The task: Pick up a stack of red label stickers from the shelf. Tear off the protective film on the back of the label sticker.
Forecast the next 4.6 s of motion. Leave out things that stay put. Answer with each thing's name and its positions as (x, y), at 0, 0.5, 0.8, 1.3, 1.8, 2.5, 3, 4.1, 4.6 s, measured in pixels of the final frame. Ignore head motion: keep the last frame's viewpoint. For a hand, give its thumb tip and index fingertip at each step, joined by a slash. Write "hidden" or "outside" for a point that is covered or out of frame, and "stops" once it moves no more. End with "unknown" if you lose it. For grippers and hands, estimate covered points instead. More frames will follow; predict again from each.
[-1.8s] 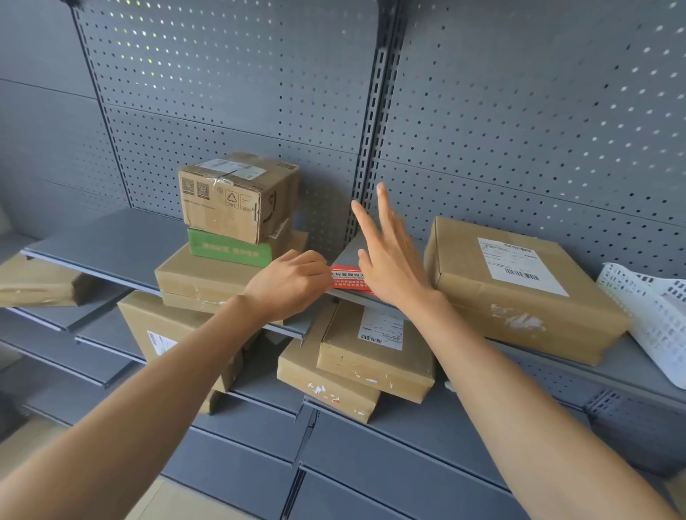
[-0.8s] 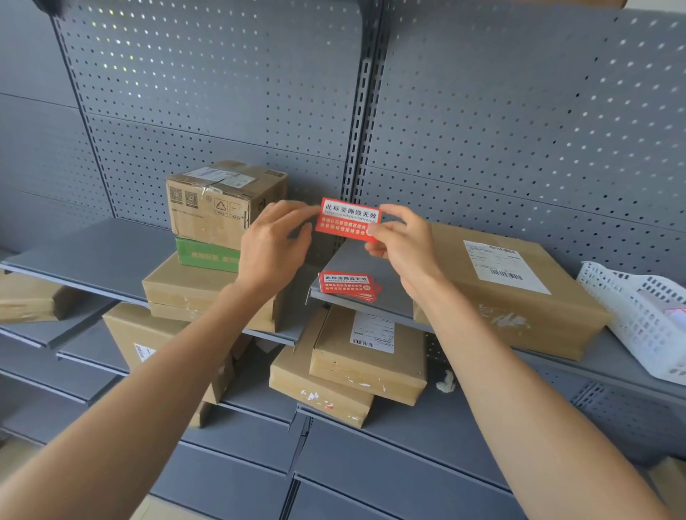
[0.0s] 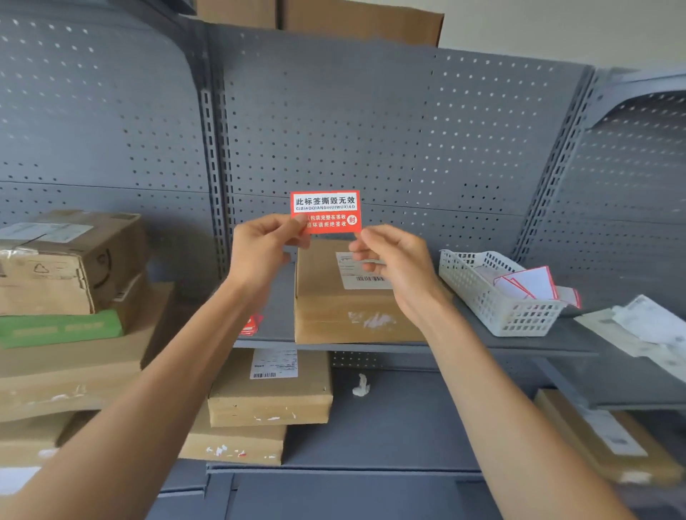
red and white label sticker: (326, 212) (371, 208) (387, 209) (413, 223) (414, 226) (405, 238) (389, 212) (451, 213) (474, 223)
white backing film with red border: hidden hidden hidden hidden hidden hidden (425, 220) (537, 258) (538, 282)
left hand: (302, 216)/(307, 233) (348, 216)/(349, 230) (388, 218)/(385, 213) (413, 227)/(422, 225) (413, 223)/(418, 221) (401, 226)/(404, 235) (357, 214)/(368, 224) (424, 212)/(437, 217) (449, 225)/(466, 229)
right hand: (365, 235)/(356, 240) (413, 228)/(398, 241) (425, 218)/(409, 229) (432, 216)/(418, 232) (426, 222)/(416, 229) (415, 235)/(413, 241) (450, 244)/(446, 247) (566, 275)/(554, 278) (570, 296)/(570, 306)

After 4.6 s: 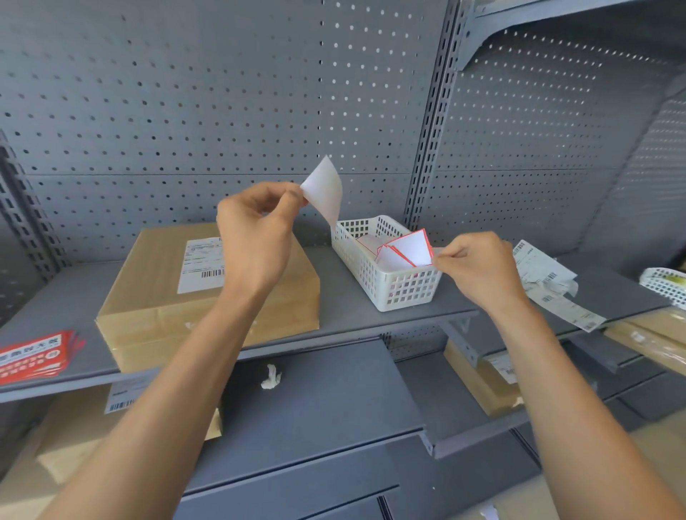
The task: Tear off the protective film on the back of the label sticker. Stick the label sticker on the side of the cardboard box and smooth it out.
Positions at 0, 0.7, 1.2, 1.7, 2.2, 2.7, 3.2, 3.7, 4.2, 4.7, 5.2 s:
red and white label sticker: (324, 190) (324, 223) (283, 216) (255, 263) (220, 318) (221, 350) (222, 335) (219, 333) (216, 326) (216, 315) (210, 311)
left hand: (292, 196)/(310, 199) (303, 217)/(311, 229) (296, 244)/(299, 239) (215, 254)/(217, 265) (169, 314)/(180, 309) (171, 353)/(179, 360) (178, 332)/(183, 337) (174, 327)/(180, 333) (170, 319)/(177, 329) (172, 306)/(178, 318) (168, 301)/(173, 315)
right hand: (444, 259)/(445, 270) (336, 194)/(336, 215) (321, 209)/(316, 229) (297, 254)/(293, 267) (265, 312)/(263, 323) (261, 341)/(260, 351) (259, 328)/(259, 337) (255, 322)/(259, 336) (250, 316)/(257, 330) (248, 306)/(254, 321) (241, 301)/(251, 318)

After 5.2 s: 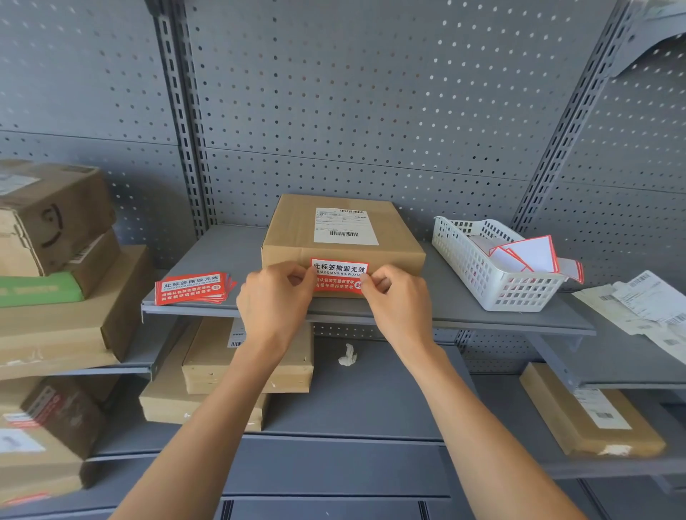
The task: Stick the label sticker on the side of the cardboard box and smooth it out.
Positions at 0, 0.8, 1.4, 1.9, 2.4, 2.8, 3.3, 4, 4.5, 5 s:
red and white label sticker: (339, 277) (334, 275) (333, 249) (333, 246) (328, 242) (329, 232) (325, 227) (326, 228) stops
brown cardboard box with shipping label: (342, 243) (342, 243) (328, 236) (322, 243) (310, 241) (308, 231) stops
left hand: (310, 261)/(309, 274) (301, 250)/(274, 225) (318, 220)/(298, 206) (307, 213)/(299, 195) (298, 211)/(291, 181) (310, 220)/(284, 166) (313, 231)/(288, 166) (313, 242)/(288, 166) (297, 250)/(288, 171) (305, 245)/(287, 169)
right hand: (364, 273)/(369, 290) (375, 258)/(410, 235) (354, 228)/(392, 210) (366, 220)/(391, 211) (360, 218)/(395, 193) (366, 219)/(401, 183) (338, 229)/(405, 174) (328, 242)/(399, 176) (358, 243)/(395, 183) (338, 250)/(393, 181)

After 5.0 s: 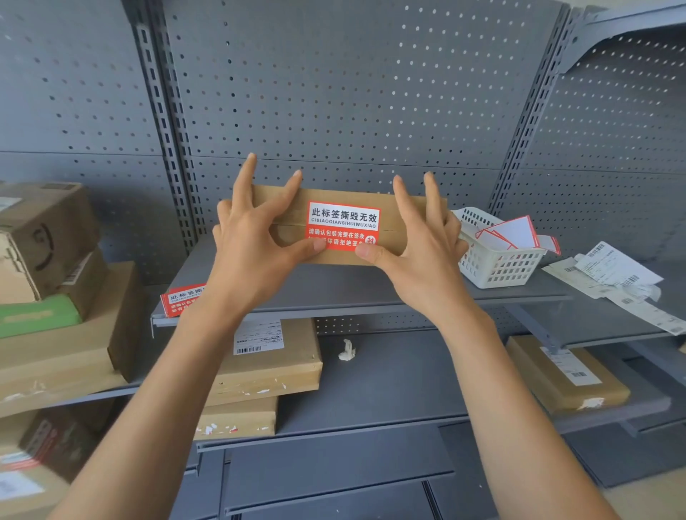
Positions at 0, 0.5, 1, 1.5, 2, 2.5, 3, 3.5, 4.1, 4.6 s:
red and white label sticker: (343, 227) (341, 235) (337, 241) (335, 236) (336, 236) (335, 233) (336, 237) (335, 240) (331, 268) (331, 281)
brown cardboard box with shipping label: (342, 225) (341, 234) (337, 239) (335, 236) (336, 234) (335, 232) (336, 234) (333, 239) (329, 247) (330, 251)
left hand: (323, 240)/(301, 170) (312, 206)/(303, 190) (294, 206)/(299, 197) (309, 219)/(299, 190) (328, 236)/(301, 185) (330, 247)/(300, 182) (307, 253)/(298, 188) (286, 261)/(294, 196) (297, 279)/(297, 231) (297, 291)/(299, 248)
right hand: (354, 243)/(397, 175) (368, 212)/(388, 192) (375, 213)/(380, 200) (357, 227)/(380, 195) (342, 232)/(385, 187) (338, 238)/(383, 183) (357, 252)/(385, 187) (380, 256)/(383, 196) (394, 281)/(375, 228) (398, 294)/(372, 245)

